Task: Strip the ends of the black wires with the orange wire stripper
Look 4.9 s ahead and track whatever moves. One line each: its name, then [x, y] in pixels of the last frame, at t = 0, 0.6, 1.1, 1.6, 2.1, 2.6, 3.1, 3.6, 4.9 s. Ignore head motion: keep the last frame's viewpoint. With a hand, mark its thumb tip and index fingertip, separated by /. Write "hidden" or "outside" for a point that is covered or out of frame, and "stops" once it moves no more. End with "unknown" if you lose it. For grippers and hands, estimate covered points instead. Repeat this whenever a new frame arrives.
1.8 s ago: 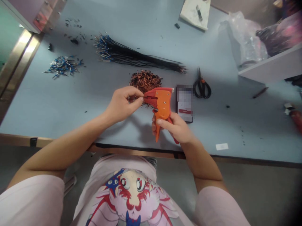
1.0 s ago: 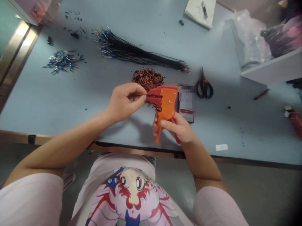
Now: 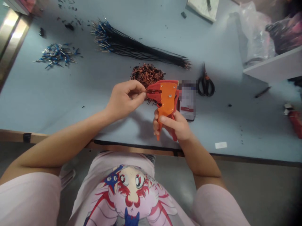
orange and red wire stripper: [168, 100] [185, 94] [188, 93] [172, 96] [169, 99] [170, 102] [170, 102] [170, 102] [181, 98]
black wire with blue terminal: [144, 92] [138, 105] [137, 100] [137, 94] [139, 92] [140, 92] [139, 93] [139, 94] [141, 110]
left hand: [143, 93]/[143, 96] [149, 110]/[147, 113] [144, 99]/[146, 101] [142, 94]/[144, 97] [145, 93]/[144, 95] [144, 92]/[145, 94] [143, 93]/[144, 97] [145, 93]/[145, 98] [153, 114]/[150, 116]
right hand: [158, 118]/[158, 122] [160, 112]/[165, 107] [163, 109]/[169, 105] [159, 112]/[161, 103] [162, 115]/[158, 111] [162, 121]/[157, 116] [160, 120]/[159, 119] [159, 119]/[167, 127] [158, 115]/[162, 111]

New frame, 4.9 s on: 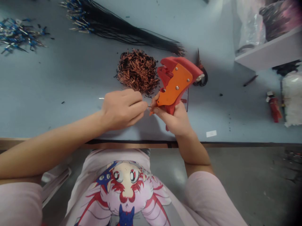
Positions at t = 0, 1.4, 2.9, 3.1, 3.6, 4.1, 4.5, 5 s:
orange and red wire stripper: [174, 89] [165, 90] [163, 92] [165, 90] [163, 94] stops
black wire with blue terminal: [131, 104] [127, 77] [127, 82] [127, 79] [128, 85] stops
left hand: [144, 108]/[142, 110] [140, 80]/[135, 80] [142, 84]/[136, 84] [139, 78]/[135, 82] [140, 83]/[136, 85] [140, 80]/[136, 86] [139, 83]/[136, 88] [139, 84]/[135, 89]
right hand: [150, 108]/[154, 104] [155, 113]/[150, 105] [156, 116]/[149, 110] [157, 112]/[150, 106] [156, 119]/[149, 112] [156, 120]/[150, 114] [155, 118]/[150, 113] [152, 115]/[154, 118]

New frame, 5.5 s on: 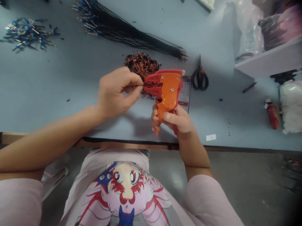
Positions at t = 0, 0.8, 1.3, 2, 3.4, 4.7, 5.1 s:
orange and red wire stripper: [169, 95] [182, 88] [177, 85] [173, 82] [163, 101] [162, 97] [162, 93]
black wire with blue terminal: [134, 87] [150, 109] [133, 89] [120, 93] [142, 96] [142, 95] [133, 85]
left hand: [138, 85]/[140, 89] [146, 108]/[144, 111] [149, 88]/[143, 88] [140, 65]/[124, 74] [158, 101]/[154, 100] [152, 97]/[152, 96] [134, 87]/[134, 90]
right hand: [162, 116]/[158, 116] [158, 109]/[163, 105] [162, 104]/[161, 96] [169, 115]/[161, 92] [167, 121]/[150, 114] [165, 101]/[154, 113] [164, 94]/[153, 100]

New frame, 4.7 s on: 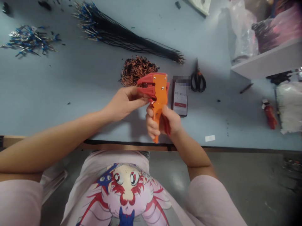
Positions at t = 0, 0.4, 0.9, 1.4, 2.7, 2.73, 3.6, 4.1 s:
orange and red wire stripper: [160, 99] [161, 95] [155, 98] [160, 94] [168, 88] [170, 87] [224, 87] [209, 82]
black wire with blue terminal: [141, 98] [132, 87] [141, 102] [132, 85] [132, 85] [134, 90] [159, 103] [162, 100]
left hand: [151, 100]/[150, 98] [133, 90]/[133, 92] [148, 103]/[147, 107] [139, 88]/[134, 93] [136, 90]/[139, 86] [138, 94]/[142, 89] [144, 107]/[142, 111] [135, 89]/[124, 87]
right hand: [163, 103]/[153, 115] [162, 96]/[151, 102] [157, 106]/[148, 107] [158, 102]/[152, 102] [158, 103]/[161, 98] [157, 104]/[161, 97] [176, 99]/[185, 93] [181, 93]/[187, 88]

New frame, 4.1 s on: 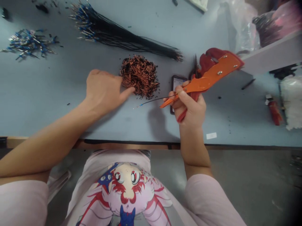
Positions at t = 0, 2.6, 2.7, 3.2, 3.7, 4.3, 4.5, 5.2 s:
orange and red wire stripper: [208, 78] [189, 84] [188, 86] [160, 94] [159, 95] [159, 95] [159, 95] [161, 93]
black wire with blue terminal: [160, 99] [152, 113] [156, 109] [128, 77] [132, 83] stops
right hand: [179, 91]/[186, 85] [162, 99]/[166, 92] [162, 100]/[165, 94] [151, 106]/[148, 102] [151, 114]/[147, 108] [149, 113]/[147, 110] [149, 110]/[150, 110] [152, 110]/[151, 111]

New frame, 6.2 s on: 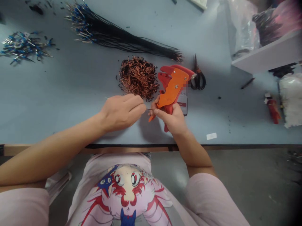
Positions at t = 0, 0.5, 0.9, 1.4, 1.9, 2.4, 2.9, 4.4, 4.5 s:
orange and red wire stripper: [173, 91] [178, 84] [164, 89] [161, 99] [162, 98] [159, 98] [178, 89] [164, 93] [185, 86]
black wire with blue terminal: [147, 109] [124, 84] [127, 87] [132, 88] [133, 89] [133, 90] [133, 101] [137, 97] [116, 75]
left hand: [142, 110]/[139, 113] [125, 83]/[125, 85] [128, 85]/[127, 89] [133, 87]/[132, 90] [133, 89]/[133, 93] [132, 90]/[132, 94] [137, 97]/[137, 100] [131, 96]/[130, 98] [125, 84]/[122, 86]
right hand: [150, 109]/[156, 104] [164, 97]/[165, 92] [157, 106]/[156, 100] [156, 119]/[149, 113] [154, 118]/[151, 115] [152, 113]/[157, 119] [155, 110]/[159, 103] [157, 113]/[159, 109] [161, 107]/[165, 103]

